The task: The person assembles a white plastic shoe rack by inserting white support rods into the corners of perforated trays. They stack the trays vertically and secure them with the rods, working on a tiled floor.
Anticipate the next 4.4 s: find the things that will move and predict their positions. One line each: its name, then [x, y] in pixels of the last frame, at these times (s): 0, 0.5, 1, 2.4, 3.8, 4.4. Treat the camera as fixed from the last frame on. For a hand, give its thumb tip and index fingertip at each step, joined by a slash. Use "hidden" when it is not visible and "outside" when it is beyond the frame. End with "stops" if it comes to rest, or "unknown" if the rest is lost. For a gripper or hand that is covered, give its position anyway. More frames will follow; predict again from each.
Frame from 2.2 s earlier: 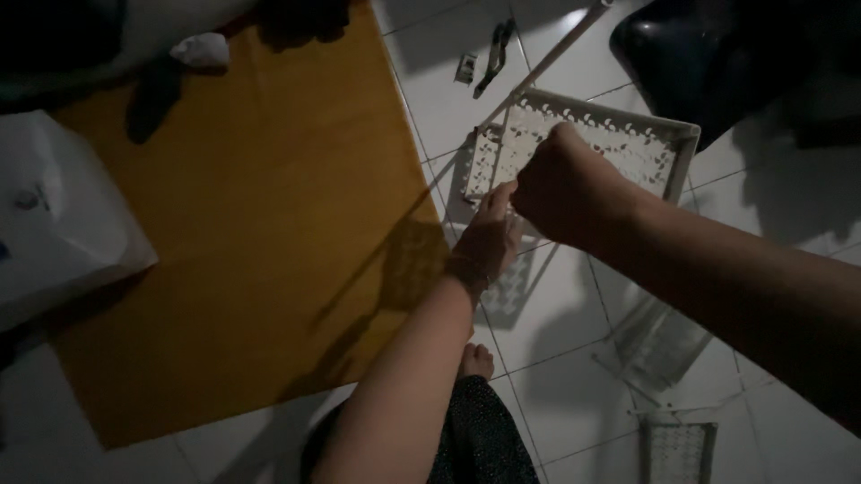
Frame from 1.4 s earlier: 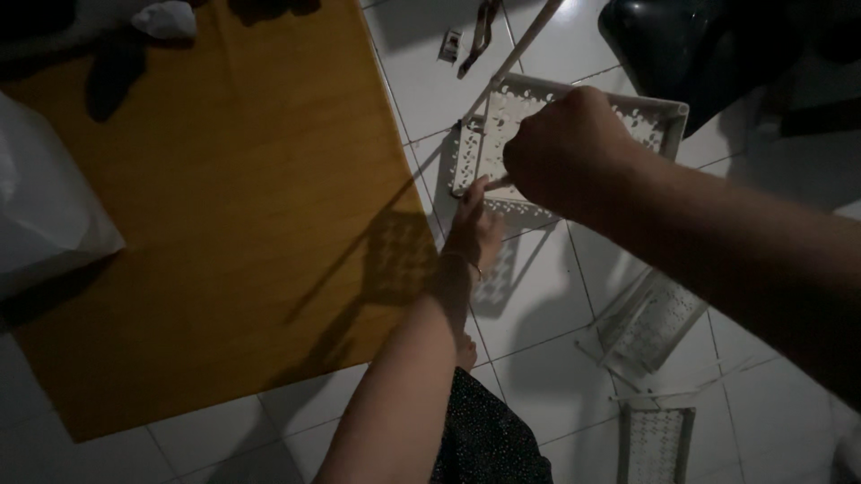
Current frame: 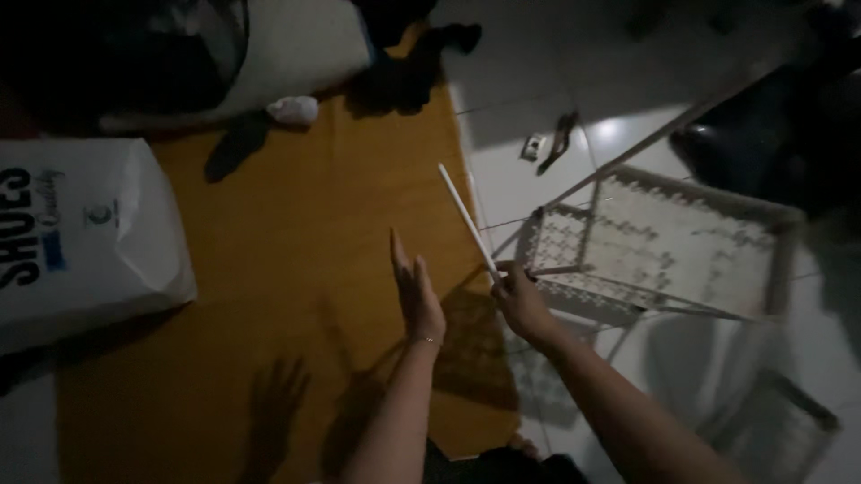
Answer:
white support rod: [472, 226] [440, 223] [422, 234] stops
white support rod: [686, 117] [686, 117] [686, 117] [659, 154] [686, 147] [691, 134]
left hand: [416, 257]/[392, 230] [422, 212]/[408, 187] [505, 154]/[487, 116] [603, 255]/[585, 208] [592, 281]/[585, 238] [602, 281]/[586, 235]
right hand: [499, 284]/[499, 270] [453, 279]/[449, 252] [506, 257]/[514, 231] [707, 136]/[720, 130] [770, 143]/[790, 138] [755, 133]/[775, 126]

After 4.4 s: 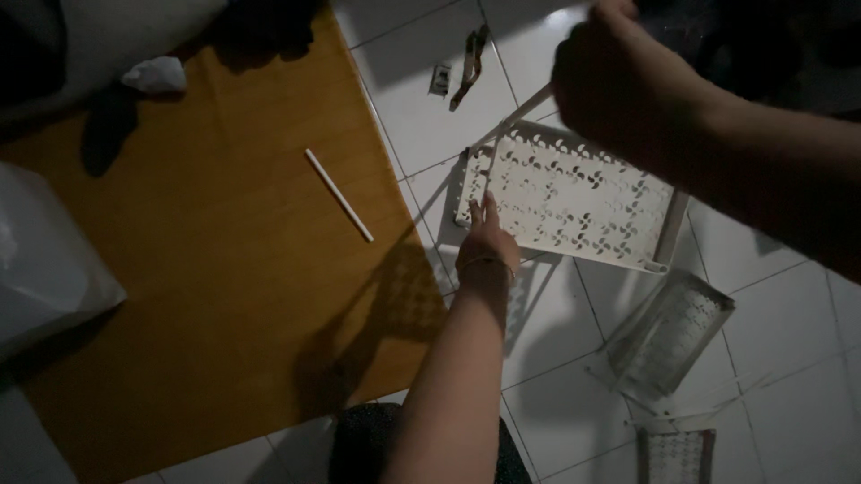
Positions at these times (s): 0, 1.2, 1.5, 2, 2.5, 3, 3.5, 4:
white support rod: [537, 100] [367, 118] [335, 209] [319, 208] [296, 245] stops
white perforated plastic tray: [581, 198] [581, 198] [581, 198] [581, 198] [581, 198] [581, 198] [558, 187] [577, 183]
left hand: [504, 233]/[485, 185] [325, 235]/[310, 205] [248, 261]/[220, 233] [222, 277]/[202, 249] [292, 230]/[270, 178] [526, 253]/[507, 179] [471, 221]/[447, 211] [478, 219]/[456, 216]
right hand: [611, 83]/[626, 77] [415, 188]/[413, 191] [366, 239]/[374, 230] [352, 233]/[362, 222] [385, 195]/[382, 150] [701, 257]/[695, 207] [682, 230]/[683, 228] [678, 233]/[657, 261]

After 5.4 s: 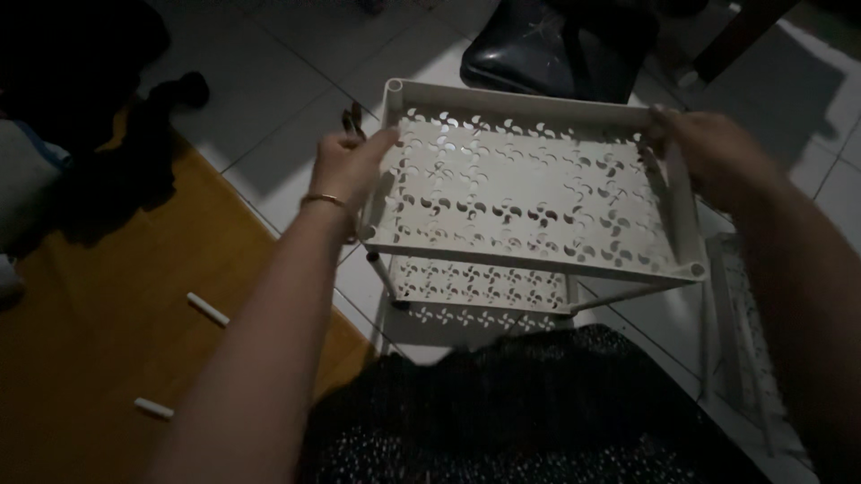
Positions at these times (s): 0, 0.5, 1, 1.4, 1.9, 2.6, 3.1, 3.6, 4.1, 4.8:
white perforated plastic tray: [531, 186] [531, 187] [538, 190] [538, 187] [542, 185] [345, 158] [167, 272] [302, 251] [284, 258] [251, 311]
left hand: [398, 135]/[379, 149] [393, 132]/[400, 113] [393, 109]/[388, 120] [395, 97]/[388, 102] [391, 88]/[389, 101] outside [245, 401]/[213, 376] [318, 362]/[300, 338] [285, 377]/[233, 353] [429, 283]/[422, 245]
right hand: [662, 106]/[644, 142] [655, 118]/[651, 156] [663, 108]/[663, 140] [663, 103]/[646, 133] [669, 108]/[658, 140] [568, 61]/[550, 83] [267, 241]/[268, 246] [379, 244]/[375, 245] [355, 272]/[366, 253] [409, 314]/[381, 304]

